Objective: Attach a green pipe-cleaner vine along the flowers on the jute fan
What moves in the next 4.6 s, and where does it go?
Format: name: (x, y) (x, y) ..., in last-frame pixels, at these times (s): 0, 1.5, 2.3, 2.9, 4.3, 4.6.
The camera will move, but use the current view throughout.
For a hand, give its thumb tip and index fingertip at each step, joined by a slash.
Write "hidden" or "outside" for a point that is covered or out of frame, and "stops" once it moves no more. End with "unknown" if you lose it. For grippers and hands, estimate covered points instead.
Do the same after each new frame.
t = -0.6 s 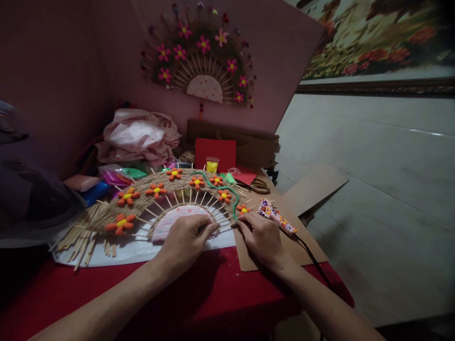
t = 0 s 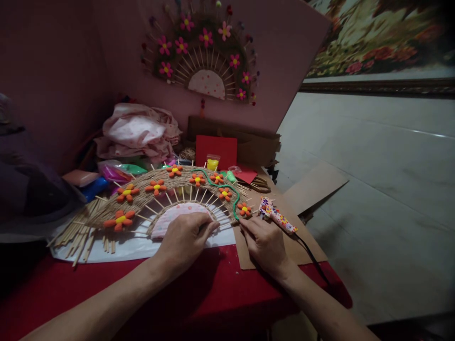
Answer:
left hand: (217, 223)/(210, 235) (220, 224)/(219, 228) (221, 225)/(220, 231) (221, 225)/(221, 232) (222, 224)/(221, 226) (208, 207)/(216, 197)
right hand: (245, 227)/(237, 220) (249, 220)/(247, 226) (242, 212)/(241, 220) (239, 212)/(241, 221) (254, 214)/(249, 227) (246, 231)/(232, 246)

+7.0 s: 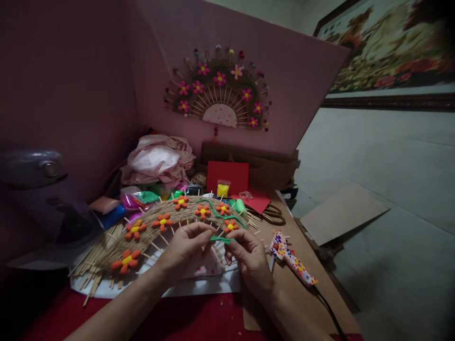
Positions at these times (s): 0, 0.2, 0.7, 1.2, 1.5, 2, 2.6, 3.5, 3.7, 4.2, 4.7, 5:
green clay lump: (215, 239) (210, 245) hidden hidden hidden hidden (241, 287) (235, 286) stops
thin green clay strand: hidden hidden hidden hidden (229, 237) (250, 234) (258, 229) (226, 251) stops
left hand: (214, 233)/(214, 232) (222, 247)/(220, 243) (221, 244)/(218, 253) (218, 238)/(215, 242) (208, 227)/(208, 233) (216, 247)/(221, 244) (236, 282)/(240, 288) (228, 245)/(218, 268) (226, 243)/(221, 265) (226, 249)/(222, 260) (225, 245)/(221, 260) (226, 245)/(219, 259)
right hand: (230, 242)/(229, 241) (227, 244)/(226, 242) (219, 251)/(214, 241) (236, 233)/(233, 227) (230, 237)/(227, 233) (252, 227)/(248, 228) (254, 228)/(255, 220) (221, 261)/(221, 245) (225, 257)/(220, 250) (224, 259)/(220, 249) (225, 255)/(220, 246) (224, 255)/(221, 247)

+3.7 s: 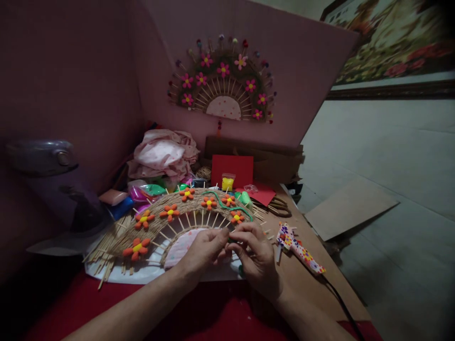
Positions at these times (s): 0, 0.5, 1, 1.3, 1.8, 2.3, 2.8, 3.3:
left hand: (233, 230)/(229, 252) (234, 235)/(229, 247) (233, 231)/(228, 246) (233, 231)/(227, 246) (232, 229)/(227, 241) (235, 233)/(228, 241) (233, 231)/(227, 238) (233, 233)/(229, 234)

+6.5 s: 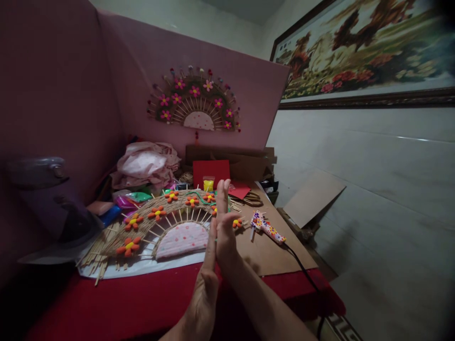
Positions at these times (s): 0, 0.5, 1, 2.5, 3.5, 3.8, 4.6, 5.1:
thin green clay strand: hidden hidden (201, 243) (218, 202) (216, 210) (214, 214) stops
right hand: (233, 220)/(216, 185) (196, 284)/(196, 231) (199, 220)/(200, 214) (222, 200)/(217, 206) (216, 210)/(213, 208) (218, 210)/(217, 210) stops

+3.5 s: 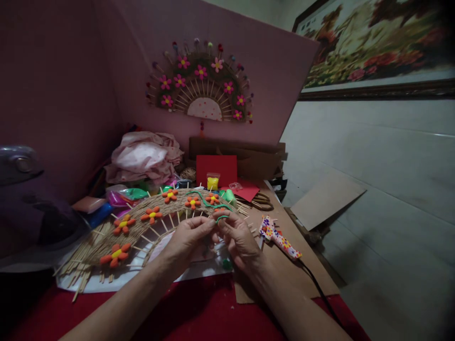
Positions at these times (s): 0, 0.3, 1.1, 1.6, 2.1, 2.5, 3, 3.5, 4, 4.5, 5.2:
thin green clay strand: (220, 219) (217, 225) (221, 222) (218, 224) (217, 228) (218, 229) (217, 230) (215, 232) (214, 230) (208, 239) (213, 223)
left hand: (216, 220)/(217, 231) (217, 221)/(219, 236) (217, 222)/(223, 237) (218, 224)/(222, 237) (219, 224)/(222, 236) (219, 227)/(223, 240) (219, 227)/(221, 238) (219, 227)/(219, 236) (216, 223)/(217, 236) (218, 224)/(219, 235) (215, 222)/(214, 231)
right hand: (219, 221)/(216, 216) (221, 220)/(220, 219) (220, 221)/(221, 219) (221, 219)/(224, 219) (220, 220)/(222, 221) (221, 223)/(220, 222) (219, 222)/(219, 225) (218, 224)/(218, 225) (216, 226)/(217, 225) (218, 224)/(219, 225) (233, 218)/(229, 213)

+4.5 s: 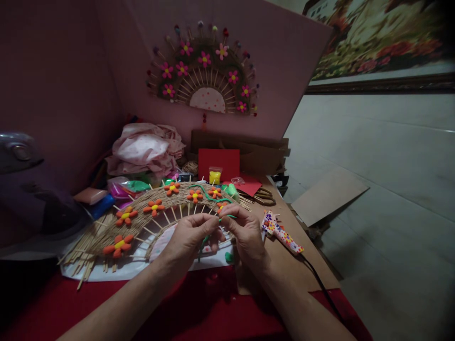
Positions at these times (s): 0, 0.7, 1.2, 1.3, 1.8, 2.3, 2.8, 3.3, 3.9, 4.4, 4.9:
thin green clay strand: (211, 232) (216, 216) (219, 215) (220, 217) (219, 220) (220, 218) (220, 220) (221, 221) (217, 222) (220, 218) (221, 219)
left hand: (221, 217)/(222, 229) (219, 215)/(217, 225) (217, 218)/(218, 224) (218, 218)/(218, 224) (219, 220)/(219, 213) (219, 220)/(218, 222) (221, 220)/(220, 218) (221, 221)/(221, 216) (215, 220)/(219, 219) (220, 221)/(220, 223) (219, 221)/(220, 226)
right hand: (221, 218)/(222, 219) (237, 211)/(232, 207) (228, 222)/(222, 214) (227, 222)/(221, 215) (223, 223)/(224, 221) (227, 219)/(223, 214) (222, 221)/(224, 220) (223, 221)/(223, 221) (221, 223)/(221, 224) (226, 219)/(222, 214) (226, 219)/(223, 212)

